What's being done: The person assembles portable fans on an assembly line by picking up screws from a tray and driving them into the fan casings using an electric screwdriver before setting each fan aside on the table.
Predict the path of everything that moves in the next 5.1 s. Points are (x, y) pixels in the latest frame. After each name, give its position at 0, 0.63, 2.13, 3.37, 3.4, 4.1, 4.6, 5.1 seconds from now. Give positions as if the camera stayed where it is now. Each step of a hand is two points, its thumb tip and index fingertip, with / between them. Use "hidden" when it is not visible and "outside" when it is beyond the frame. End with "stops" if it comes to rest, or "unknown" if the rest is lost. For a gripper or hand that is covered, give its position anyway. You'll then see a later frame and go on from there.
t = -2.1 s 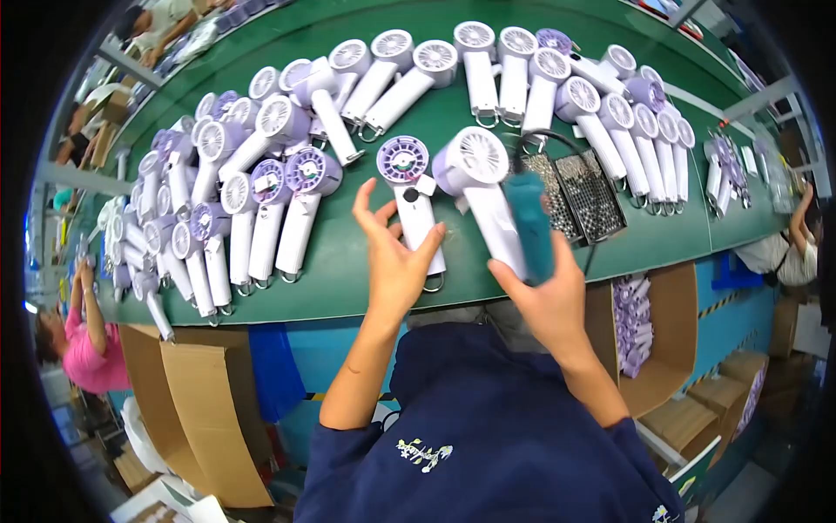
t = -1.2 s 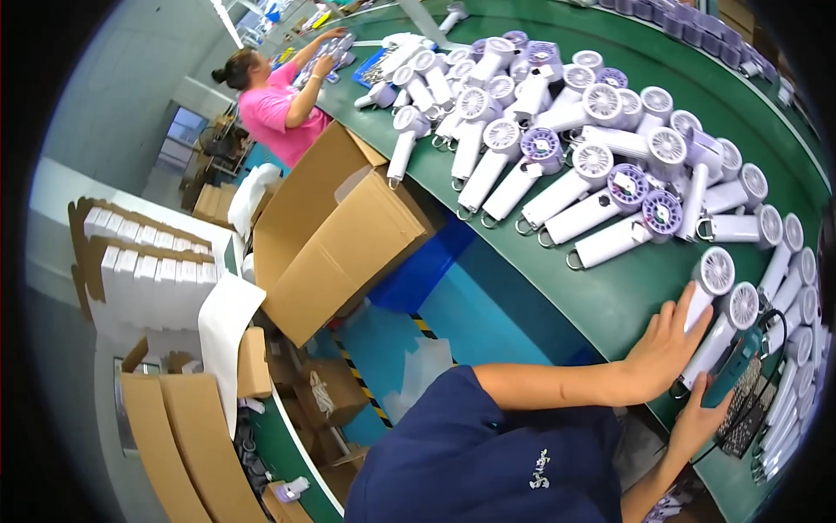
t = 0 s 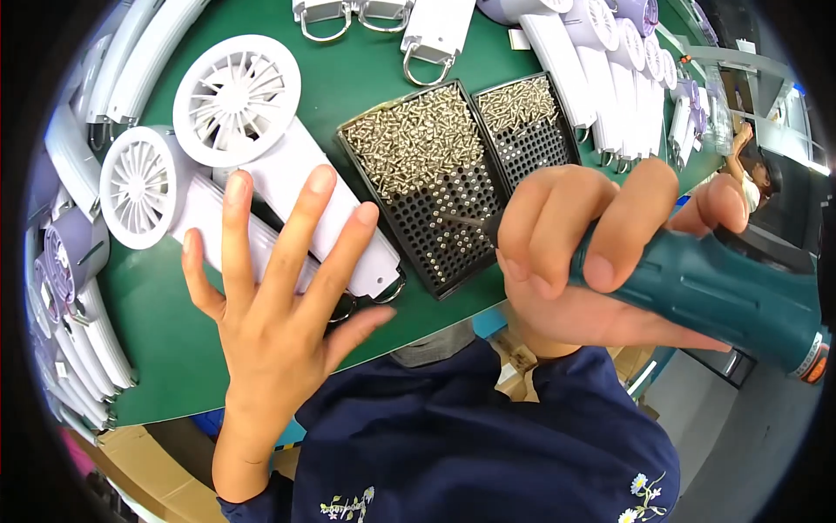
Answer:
teal electric screwdriver: (679, 281) (672, 312) (634, 280) (692, 302) (694, 315) (570, 493) (567, 515) (618, 374)
white and purple handheld fan: (202, 216) (202, 216) (202, 216) (202, 216) (202, 216) (238, 203) (227, 217) (227, 218)
left hand: (379, 300)/(349, 212) (366, 290)/(357, 216) (422, 252)/(411, 193) (351, 305)/(335, 214) (352, 306)/(336, 214) (349, 296)/(323, 198) (352, 323)/(330, 269) (351, 327)/(331, 314)
right hand: (728, 353)/(755, 189) (703, 374)/(725, 230) (636, 345)/(574, 245) (680, 348)/(685, 206) (657, 371)/(682, 230) (597, 520)/outside outside (702, 412)/(734, 282)

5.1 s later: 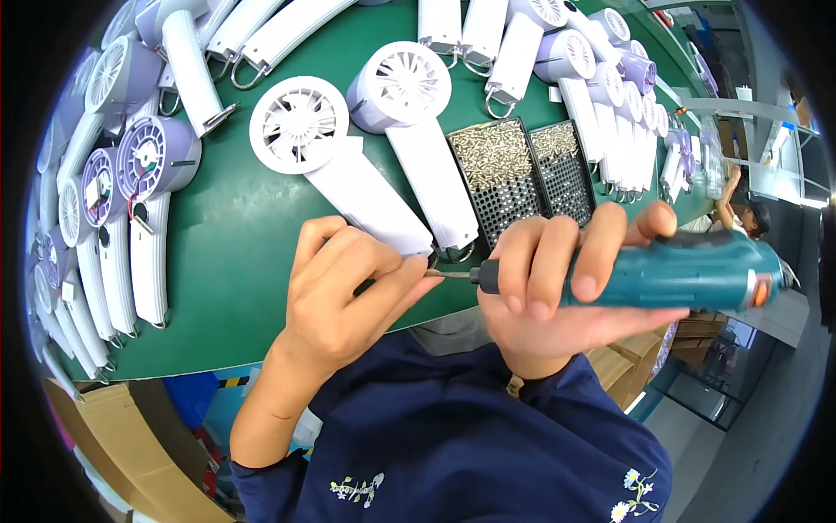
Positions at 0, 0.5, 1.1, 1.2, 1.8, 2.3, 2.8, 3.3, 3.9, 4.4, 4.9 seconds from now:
teal electric screwdriver: (634, 275) (601, 211) (641, 335) (623, 347) (607, 220) (683, 303) (616, 264) hidden hidden (468, 226) (436, 226)
white and purple handheld fan: (342, 175) (342, 175) (342, 175) (342, 175) (342, 175) (342, 175) hidden hidden hidden (280, 228) (302, 211)
white and purple handheld fan: (419, 146) (419, 146) (419, 146) (419, 146) (419, 146) (419, 146) hidden hidden hidden (386, 210) (377, 176)
left hand: (420, 287)/(417, 265) (420, 286)/(408, 265) (422, 272)/(422, 231) (413, 267)/(414, 227) (440, 246)/(418, 235) (387, 245)/(362, 219) (314, 171)/(289, 108) (339, 174)/(304, 127) (352, 263)/(299, 178) (257, 238)/(317, 236) (294, 252)/(277, 219)
right hand: (694, 311)/(677, 197) (649, 226)/(611, 155) (634, 372)/(637, 269) (600, 361)/(604, 266) (612, 281)/(532, 185) (678, 341)/(691, 252) (622, 301)/(603, 234) (452, 302)/(460, 220) (331, 281)/(359, 224) (411, 294)/(435, 249) (403, 290)/(432, 244)

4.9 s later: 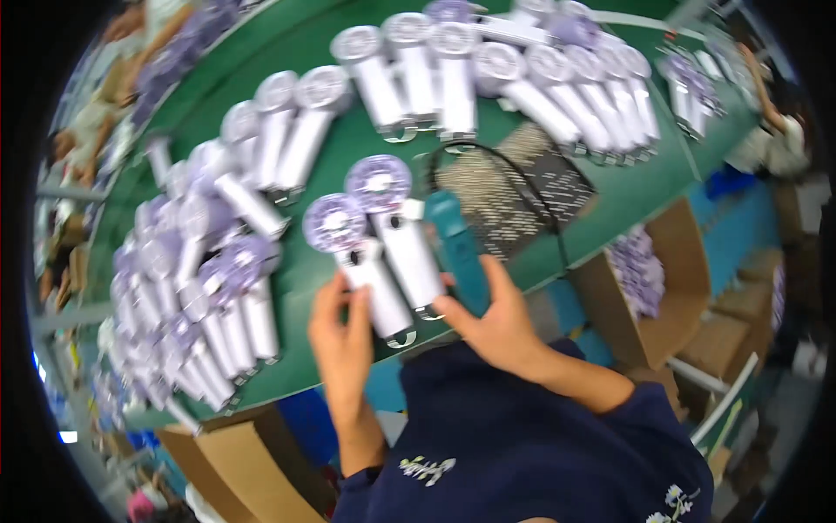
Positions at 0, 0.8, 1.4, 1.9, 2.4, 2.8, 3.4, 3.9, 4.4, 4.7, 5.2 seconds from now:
teal electric screwdriver: (457, 251) (629, 195) (601, 194) (619, 194) (494, 122) (497, 127) (511, 89) (677, 123) (652, 139) (689, 151) (658, 147)
white and purple handheld fan: (398, 229) (429, 230) (429, 230) (429, 230) (429, 230) (429, 230) (427, 224) (413, 241) (418, 257) (417, 237) (417, 237)
left hand: (361, 292)/(348, 273) (482, 315)/(445, 272) (476, 309)/(454, 265) (483, 306)/(470, 261) (488, 306)/(474, 265) (490, 308)/(475, 267) (489, 290)/(462, 261) (447, 290)/(438, 263) (463, 299)/(445, 281) (466, 307)/(457, 283) (509, 253)/(501, 241)
right hand: (439, 304)/(463, 265) (678, 230)/(610, 135) (655, 233)/(573, 142) (692, 231)/(595, 125) (592, 113)/(417, 4) (587, 146)/(429, 52) (495, 155)/(404, 118) (724, 164)/(649, 70) (691, 180)/(617, 96) (739, 192)/(672, 86) (725, 158)/(627, 69)

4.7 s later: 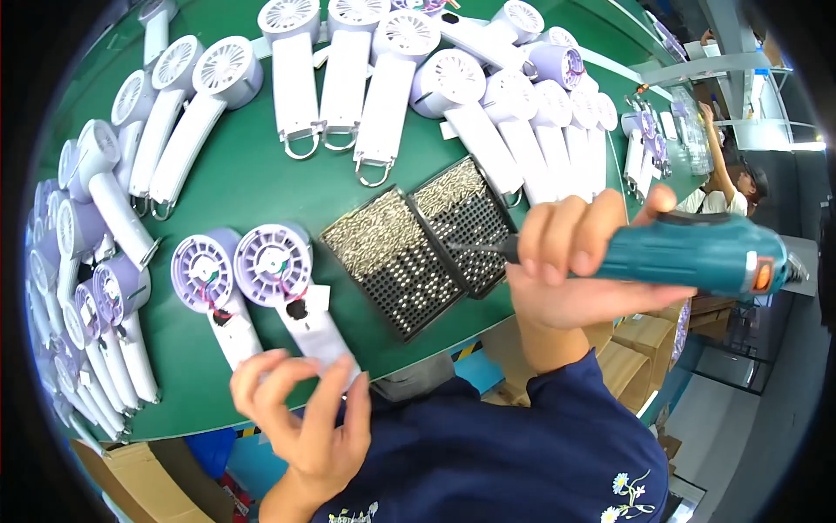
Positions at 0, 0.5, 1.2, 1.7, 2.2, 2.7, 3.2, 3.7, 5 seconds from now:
teal electric screwdriver: (660, 254) (651, 289) (655, 302) (658, 313) (661, 387) (660, 380) (508, 174) (430, 125) (546, 193)
left hand: (354, 380)/(342, 364) (408, 328)/(399, 320) (389, 341)/(378, 333) (393, 346)/(378, 339) (388, 352)/(382, 340) (375, 352)/(355, 314) (352, 346)/(346, 325) (355, 350)/(349, 326) (372, 336)/(351, 308)
right hand: (696, 304)/(675, 181) (715, 310)/(678, 193) unknown

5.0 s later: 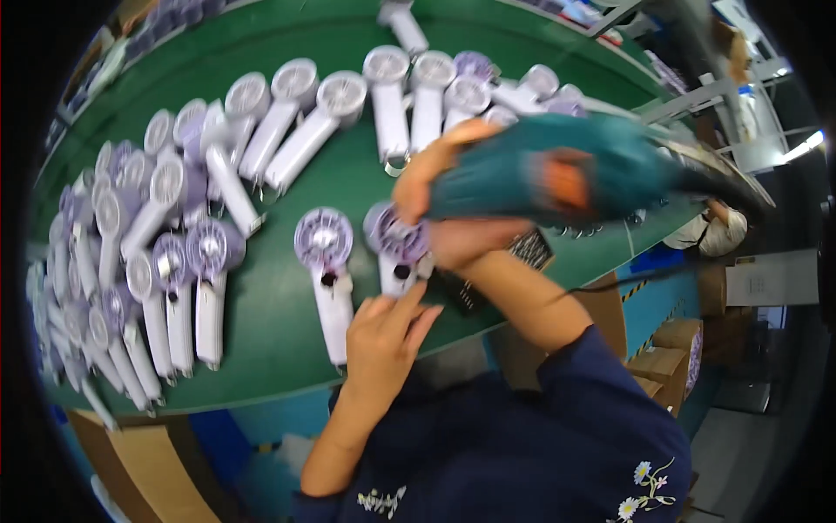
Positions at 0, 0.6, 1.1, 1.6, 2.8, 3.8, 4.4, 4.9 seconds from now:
teal electric screwdriver: (549, 170) (596, 266) (582, 263) (570, 276) (337, 113) (603, 193) (571, 242) (569, 252)
white and purple handheld fan: (330, 281) (330, 281) (330, 281) (330, 281) (332, 280) (346, 309) (349, 315) (354, 311)
left hand: (432, 313)/(421, 286) (430, 320)/(409, 291) (438, 335)/(422, 306) (440, 347)/(418, 309) (353, 314)/(313, 274) (368, 330)/(319, 304) (360, 327)/(311, 307) (368, 326)/(316, 305)
right hand: (532, 254)/(445, 125) (644, 302)/(564, 216) (634, 281)/(545, 209) (627, 296)/(527, 237) (341, 177)/(303, 132) (660, 246)/(580, 131) (622, 274)/(560, 190) (602, 291)/(540, 217)

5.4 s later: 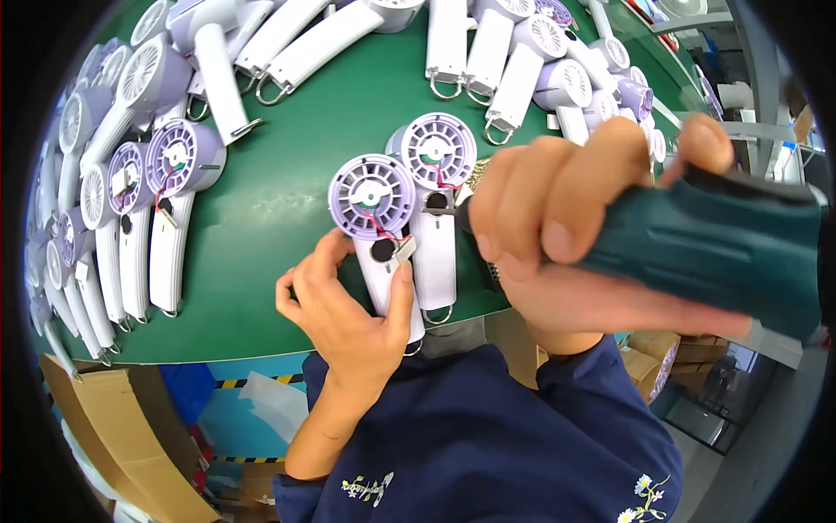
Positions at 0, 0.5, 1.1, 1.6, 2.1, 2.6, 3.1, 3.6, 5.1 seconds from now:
teal electric screwdriver: (679, 242) (623, 200) (629, 200) (677, 245) (666, 265) (657, 262) (656, 253) (677, 254) (719, 258)
white and purple handheld fan: (384, 250) (390, 248) (385, 246) (367, 256) (358, 262) (365, 256) (373, 250) (383, 242) (383, 242)
left hand: (401, 271)/(341, 231) (409, 267)/(348, 228) (416, 266)/(324, 190) (395, 277)/(307, 207) (395, 277)/(279, 222) (397, 268)/(290, 212) unknown
right hand: (758, 357)/(747, 93) (658, 325)/(524, 98) (676, 314)/(584, 126) (710, 296)/(690, 199) (676, 276)/(680, 239) (682, 301)/(664, 218) (682, 292)/(668, 205) (708, 284)/(694, 211) (746, 287)/(725, 181)

